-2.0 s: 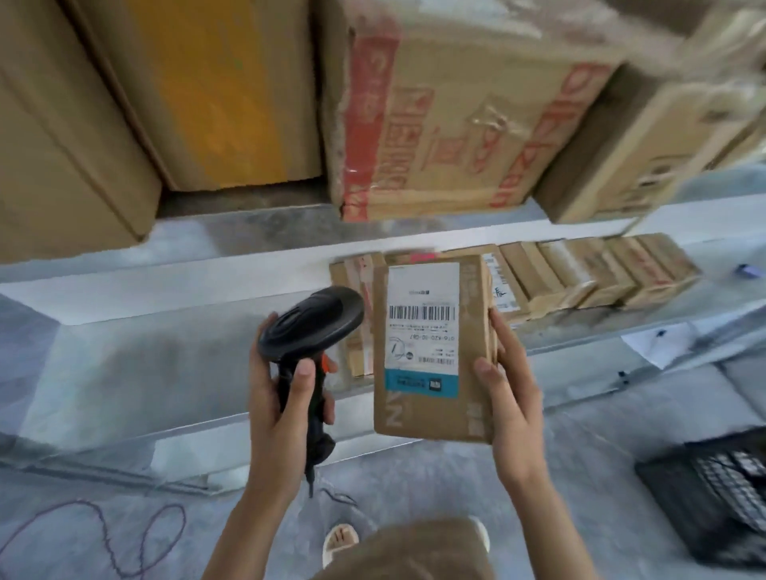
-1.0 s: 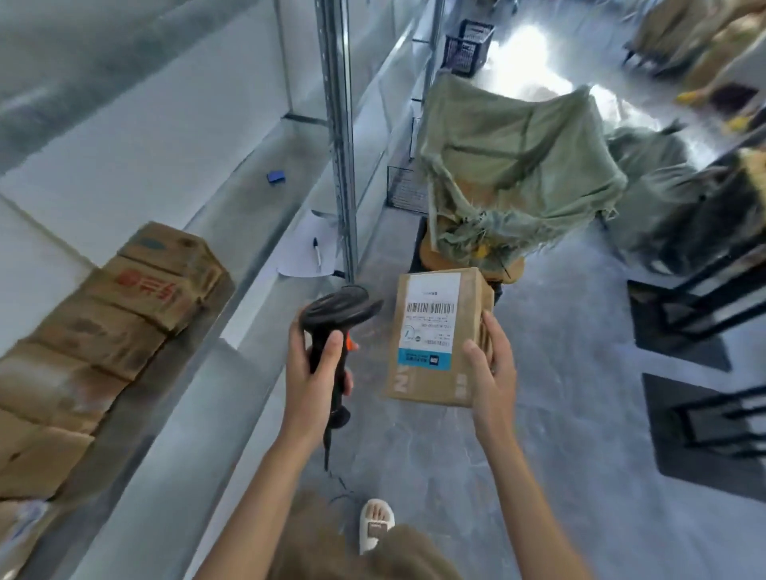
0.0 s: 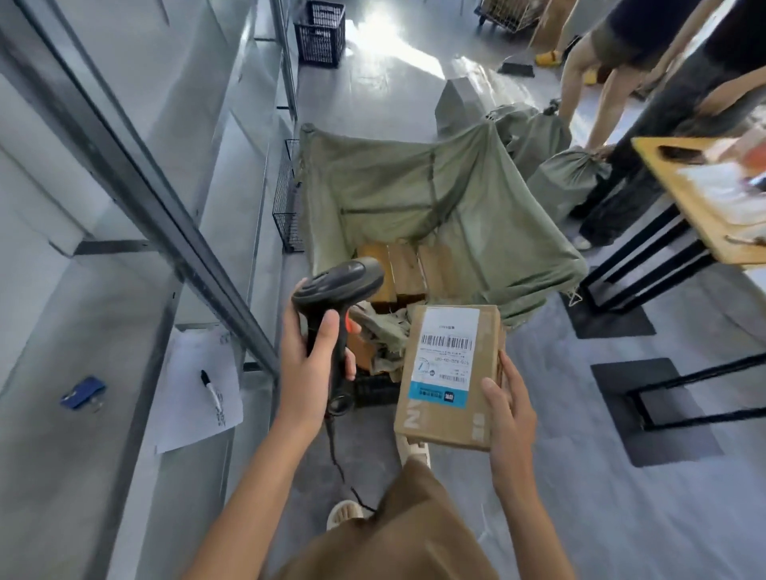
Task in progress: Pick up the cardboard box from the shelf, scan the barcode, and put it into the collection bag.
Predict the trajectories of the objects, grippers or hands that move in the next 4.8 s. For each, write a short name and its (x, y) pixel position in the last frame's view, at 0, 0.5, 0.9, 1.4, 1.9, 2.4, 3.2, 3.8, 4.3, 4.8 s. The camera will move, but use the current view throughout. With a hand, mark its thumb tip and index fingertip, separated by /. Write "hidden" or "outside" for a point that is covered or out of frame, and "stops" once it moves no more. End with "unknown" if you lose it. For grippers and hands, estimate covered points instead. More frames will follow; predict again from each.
black barcode scanner: (332, 313) (365, 204) (358, 209) (361, 205) (365, 218) (359, 220) (345, 222) (249, 476) hidden hidden
cardboard box with white and teal label: (451, 374) (455, 237) (415, 218) (403, 223) (404, 231) (445, 242) (444, 242) (444, 242) hidden hidden
left hand: (334, 307)/(325, 294) (369, 195)/(357, 200) (360, 198)/(351, 209) (366, 190)/(352, 210) (366, 212)/(361, 218) (358, 216)/(355, 216) (345, 215)/(342, 220) (269, 456)/(222, 480) unknown
right hand: (481, 380)/(500, 351) (470, 225)/(477, 210) (423, 237)/(413, 215) (413, 240)/(388, 221) (416, 247)/(392, 226) (434, 245)/(450, 230) (420, 231)/(440, 210) (260, 294)/(233, 253) outside unknown

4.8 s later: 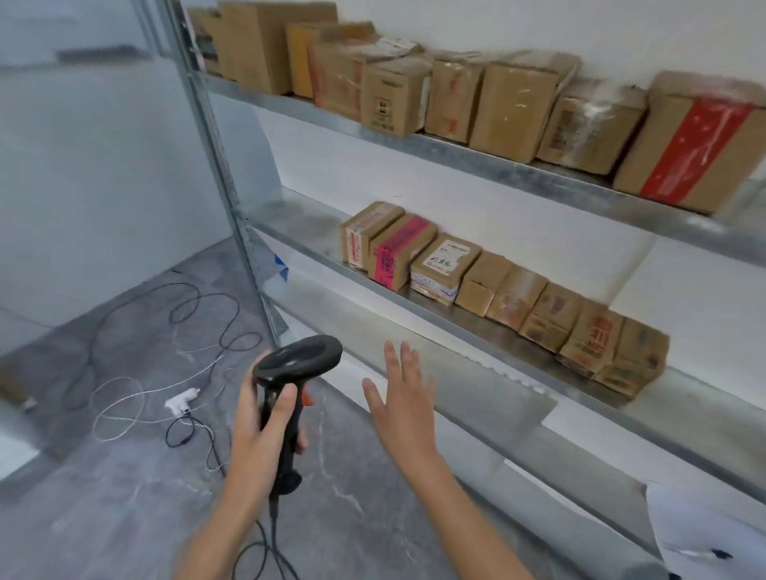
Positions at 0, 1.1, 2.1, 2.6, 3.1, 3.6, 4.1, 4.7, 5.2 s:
black barcode scanner: (290, 386) (296, 214) (283, 198) (285, 195) (279, 193) (276, 191) (268, 179) stops
cardboard box with red-printed white tape: (370, 233) (370, 233) (340, 220) (359, 228) (343, 225) (353, 228) (335, 203) stops
left hand: (295, 386)/(288, 360) (299, 208)/(293, 205) (284, 194)/(286, 196) (286, 191)/(289, 192) (279, 189)/(283, 190) (276, 187)/(282, 189) (267, 178)/(272, 169) stops
right hand: (369, 374)/(391, 336) (345, 220)/(369, 206) (327, 219)/(349, 207) (328, 215)/(365, 216) (336, 212)/(357, 212) (340, 210)/(366, 203) (324, 194)/(352, 186) stops

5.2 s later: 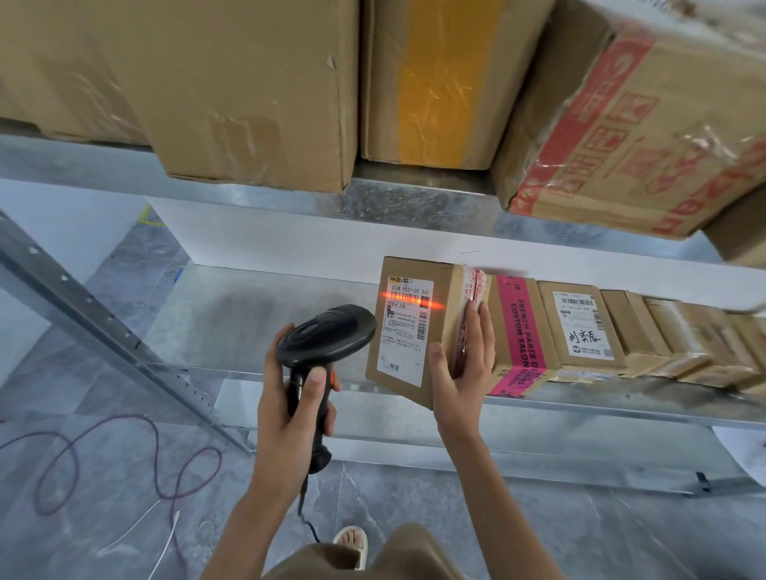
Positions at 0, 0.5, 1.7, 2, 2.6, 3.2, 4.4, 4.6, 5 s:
black barcode scanner: (317, 361) (315, 363) (300, 372) (293, 374) (283, 313) (297, 314) (706, 392) outside outside
cardboard box with red-printed white tape: (426, 330) (428, 331) (433, 332) (432, 332) (398, 312) (400, 311) outside outside outside
left hand: (319, 367)/(307, 325) (318, 370)/(303, 326) (300, 379)/(289, 335) (297, 381)/(285, 336) (276, 337)/(264, 267) (299, 343)/(286, 264) (718, 414)/(686, 354) outside outside
right hand: (437, 341)/(472, 302) (439, 341)/(475, 304) (446, 343)/(484, 306) (447, 341)/(483, 306) (417, 296)/(422, 254) (419, 293)/(426, 254) outside outside outside

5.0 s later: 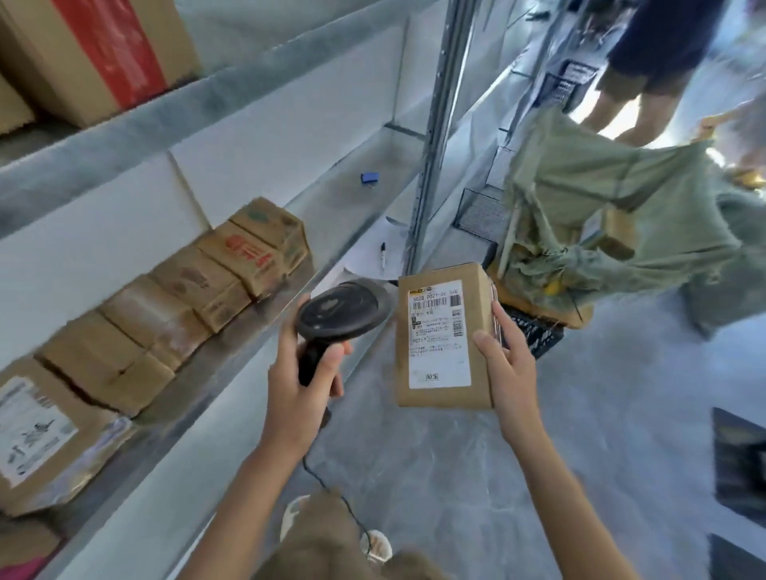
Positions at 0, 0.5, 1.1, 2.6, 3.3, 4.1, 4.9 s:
black barcode scanner: (334, 326) (442, 213) (536, 146) (518, 138) (355, 391) outside outside
cardboard box with red-printed white tape: (446, 337) (507, 250) (587, 199) (597, 182) hidden hidden hidden
cardboard box with pink tape: (26, 550) (26, 550) (26, 550) (26, 550) (26, 550) (26, 550) outside
left hand: (336, 342)/(315, 301) (448, 215)/(430, 199) (543, 139)/(528, 140) (525, 133)/(501, 131) (375, 384)/(313, 399) outside outside
right hand: (477, 333)/(492, 299) (529, 247)/(542, 236) (610, 197)/(623, 199) (557, 168)/(568, 160) (363, 252)/(329, 230) outside outside

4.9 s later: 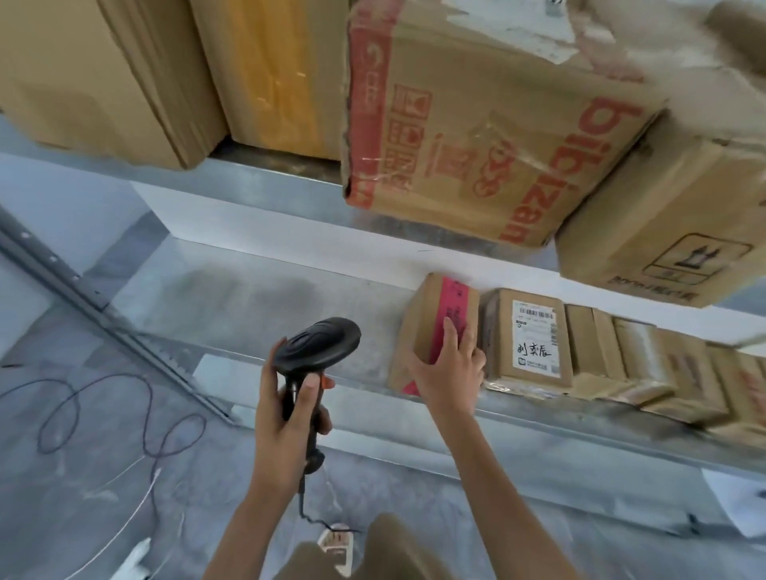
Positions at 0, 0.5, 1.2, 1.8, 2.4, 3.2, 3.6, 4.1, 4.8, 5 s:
black barcode scanner: (309, 370) (284, 353) (293, 354) (298, 369) (284, 395) (295, 389) (291, 395) (303, 384) (655, 455) outside
cardboard box with pink tape: (437, 332) (411, 342) (409, 333) (425, 336) (416, 343) (439, 321) (434, 325) (449, 340) outside outside
left hand: (313, 370)/(300, 343) (287, 356)/(282, 333) (295, 357)/(287, 332) (302, 374)/(297, 347) (290, 408)/(273, 355) (288, 417)/(278, 349) (285, 422)/(270, 357) (297, 406)/(284, 347) (660, 472)/(647, 417) outside
right hand: (410, 350)/(449, 318) (432, 364)/(448, 339) (425, 334)/(434, 314) (406, 324)/(440, 297) (428, 369)/(461, 327) (439, 361)/(486, 313) (432, 363)/(478, 318) (461, 373)/(501, 327) outside outside

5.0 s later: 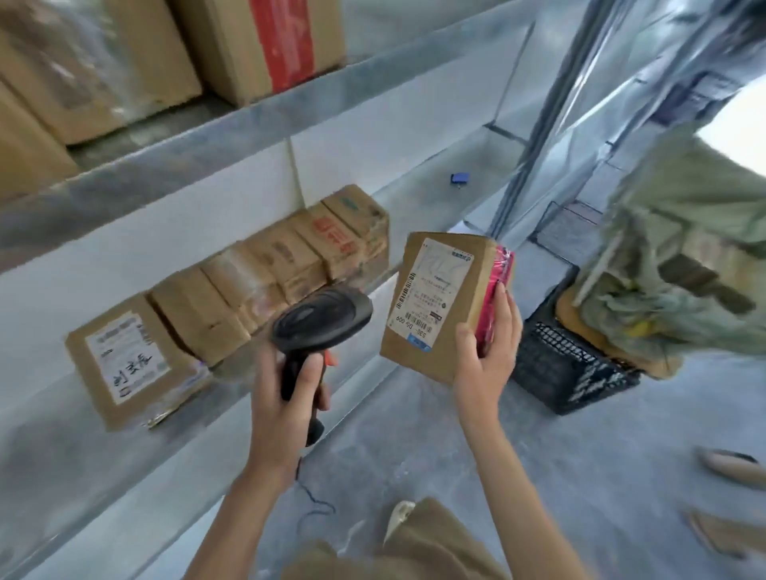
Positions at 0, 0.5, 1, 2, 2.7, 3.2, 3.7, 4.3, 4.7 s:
black barcode scanner: (314, 341) (535, 280) (627, 193) hidden hidden (456, 322) (348, 526) (106, 532) (34, 513)
cardboard box with pink tape: (444, 306) (625, 323) (697, 242) hidden (652, 233) (652, 233) hidden hidden hidden
left hand: (316, 349)/(312, 329) (543, 284)/(531, 258) (637, 190)/(617, 180) unknown
right hand: (462, 325)/(495, 284) (641, 342)/(685, 318) (711, 253)/(756, 244) unknown

